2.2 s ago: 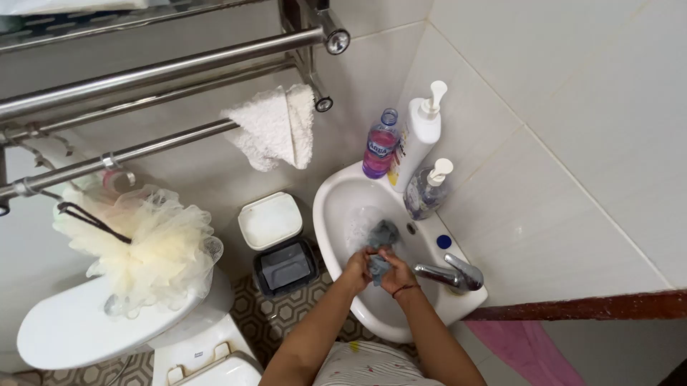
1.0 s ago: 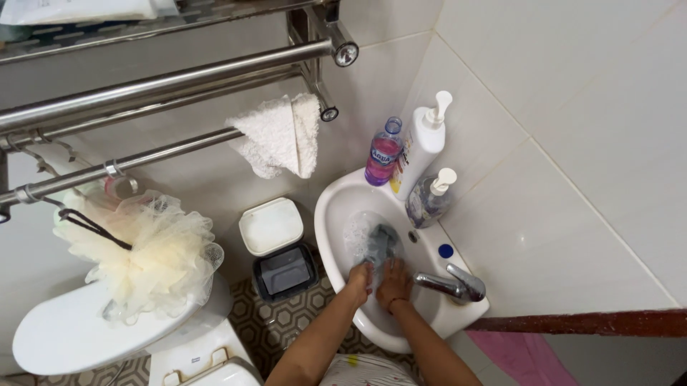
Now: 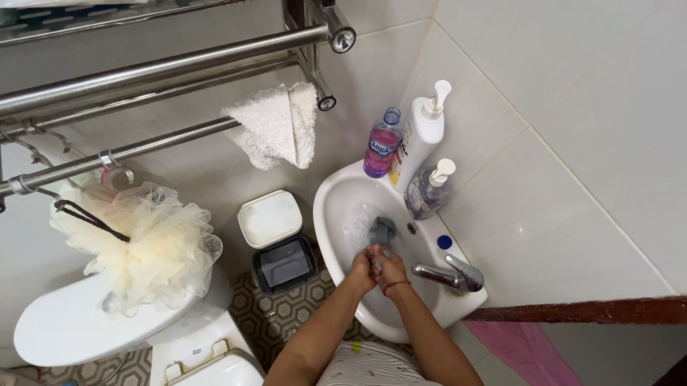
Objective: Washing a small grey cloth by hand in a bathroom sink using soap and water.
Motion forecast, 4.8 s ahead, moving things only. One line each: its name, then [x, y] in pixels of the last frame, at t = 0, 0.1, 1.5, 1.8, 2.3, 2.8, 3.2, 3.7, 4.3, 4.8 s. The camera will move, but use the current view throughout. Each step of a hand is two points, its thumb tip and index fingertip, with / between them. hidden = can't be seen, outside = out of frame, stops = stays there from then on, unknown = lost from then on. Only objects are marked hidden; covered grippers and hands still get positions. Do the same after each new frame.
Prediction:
small grey cloth: [377, 261] [375, 262] [443, 224] [442, 227] [450, 250] [429, 261] [395, 275] [385, 260] [391, 266] [391, 266]
small grey cloth: [382, 229] [382, 229] [382, 229] [380, 241] [378, 235] [385, 231] [371, 222] [356, 209] [370, 217] [363, 206]
left hand: [367, 247]/[374, 254] [368, 249]/[372, 255] [370, 278]/[370, 266] [368, 253]/[370, 246] [372, 227]/[381, 215] [388, 217]/[388, 215] [367, 207]/[376, 202] [348, 200]/[362, 202] [356, 211]/[360, 197] [358, 198]/[363, 197]
right hand: [374, 245]/[370, 248] [378, 240]/[374, 254] [445, 239]/[438, 220] [449, 232]/[441, 216] [456, 241]/[447, 237] [439, 238]/[434, 230] [416, 253]/[411, 245] [371, 275]/[371, 259] [385, 224]/[387, 216] [378, 214]/[391, 196]

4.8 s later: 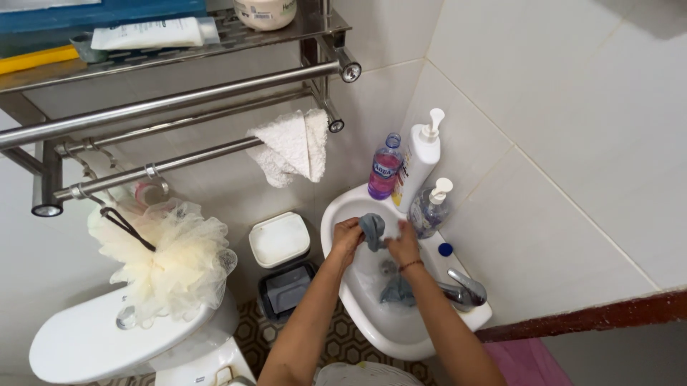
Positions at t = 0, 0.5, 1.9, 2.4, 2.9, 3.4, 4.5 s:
small grey cloth: [372, 229] [379, 222] [381, 251] [377, 205] [376, 214] [377, 200] [373, 205]
clear bottle of pink-purple soap: [385, 167] [390, 165] [391, 210] [386, 163] [388, 161] [384, 157] [384, 157]
left hand: [367, 223]/[371, 222] [367, 198]/[377, 199] [381, 202]/[392, 209] [369, 185]/[374, 183] [376, 199]/[373, 184] [370, 199]/[377, 178] [348, 185]/[370, 190]
right hand: [386, 238]/[399, 221] [397, 151]/[400, 133] [392, 237]/[400, 244] [386, 153]/[391, 151] [395, 151]/[399, 139] [396, 206]/[389, 196] [386, 254]/[392, 230]

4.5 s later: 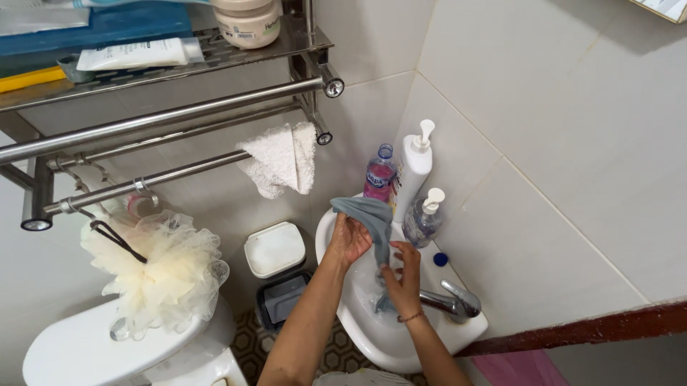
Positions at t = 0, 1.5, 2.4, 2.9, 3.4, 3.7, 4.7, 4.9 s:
small grey cloth: [370, 220] [375, 255] [377, 248] [379, 194] hidden hidden [378, 225] [382, 247]
clear bottle of pink-purple soap: [379, 176] [379, 176] [379, 176] [383, 165] [382, 162] [383, 161] [381, 169] [381, 169]
blue bottle cap: [440, 258] hidden [398, 182] hidden hidden hidden [388, 142] [388, 142]
left hand: [345, 200]/[368, 204] [366, 247]/[378, 243] [382, 232]/[379, 241] [394, 192]/[370, 172] [398, 178]/[374, 163] [398, 178]/[374, 163] [370, 213]/[371, 215] [373, 238]/[374, 236]
right hand: [384, 269]/[390, 245] [434, 256]/[435, 251] [402, 199]/[397, 180] [397, 146]/[391, 145] [380, 151]/[401, 153] [397, 151]/[395, 145] [397, 211]/[402, 201] [389, 240]/[385, 235]

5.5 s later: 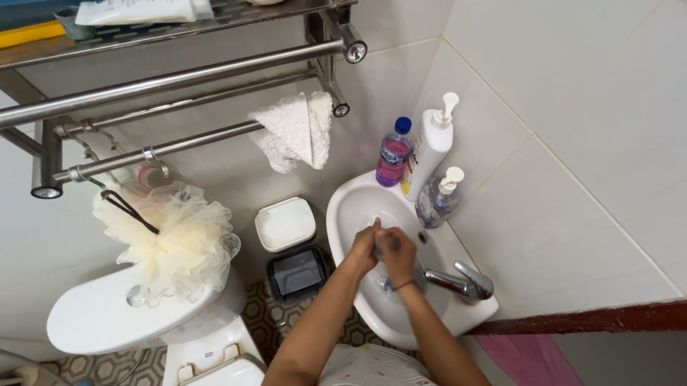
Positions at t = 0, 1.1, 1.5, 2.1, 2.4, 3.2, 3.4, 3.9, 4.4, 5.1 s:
small grey cloth: [384, 244] [388, 260] [397, 243] [407, 225] [384, 239] [385, 252] [392, 245] [404, 234] [391, 241] [393, 237]
left hand: [377, 218]/[384, 227] [394, 225]/[403, 234] [399, 212]/[404, 226] [391, 205]/[396, 206] [393, 208]/[396, 222] [393, 224]/[400, 230] [400, 224]/[411, 227] [389, 212]/[391, 207] [397, 215]/[404, 225] [404, 227]/[405, 230]
right hand: [381, 234]/[381, 234] [398, 218]/[395, 233] [415, 206]/[410, 222] [421, 216]/[425, 203] [375, 231]/[378, 235] [393, 215]/[395, 229] [408, 208]/[404, 220] [415, 223]/[416, 215] [400, 207]/[398, 225] [403, 202]/[397, 216]

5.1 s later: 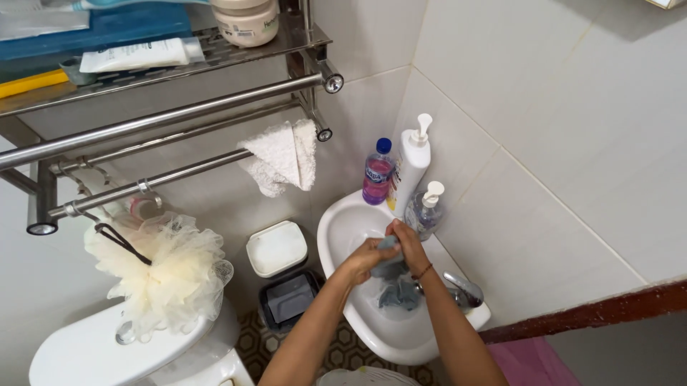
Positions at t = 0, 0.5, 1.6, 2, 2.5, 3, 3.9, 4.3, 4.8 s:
small grey cloth: [390, 257] [384, 234] [390, 275] [388, 245] [383, 244] [380, 272] [387, 250] [396, 243] [386, 253]
left hand: [399, 246]/[401, 250] [349, 202]/[362, 208] [392, 248]/[403, 252] [380, 247]/[376, 238] [362, 231]/[370, 234] [383, 242]/[395, 249] [370, 259]/[373, 268] [389, 234]/[388, 230] [381, 225]/[380, 228]
right hand: [397, 222]/[393, 236] [403, 248]/[399, 242] [399, 221]/[398, 239] [412, 234]/[403, 231] [408, 233]/[408, 233] [388, 230]/[387, 245] [419, 227]/[411, 220] [400, 231]/[399, 221] [406, 231]/[396, 224]

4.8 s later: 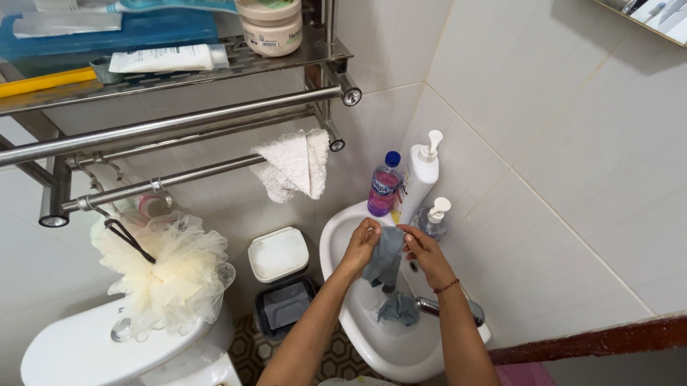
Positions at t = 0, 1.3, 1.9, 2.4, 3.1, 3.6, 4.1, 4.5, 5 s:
small grey cloth: [385, 257] [384, 284] [372, 248] [373, 258] [381, 279] [380, 276] [385, 257] [382, 270] [379, 287]
left hand: [381, 229]/[380, 233] [391, 256]/[399, 264] [369, 220]/[374, 228] [365, 243]/[374, 242] [385, 255]/[395, 262] [384, 255]/[394, 258] [369, 243]/[375, 244] [379, 247]/[384, 261] [382, 259]/[392, 263]
right hand: [406, 236]/[396, 229] [397, 231]/[396, 245] [394, 239]/[382, 235] [385, 240]/[384, 237] [386, 237]/[385, 255] [392, 234]/[388, 250] [402, 245]/[407, 237] [381, 241]/[382, 249] [386, 241]/[388, 252]

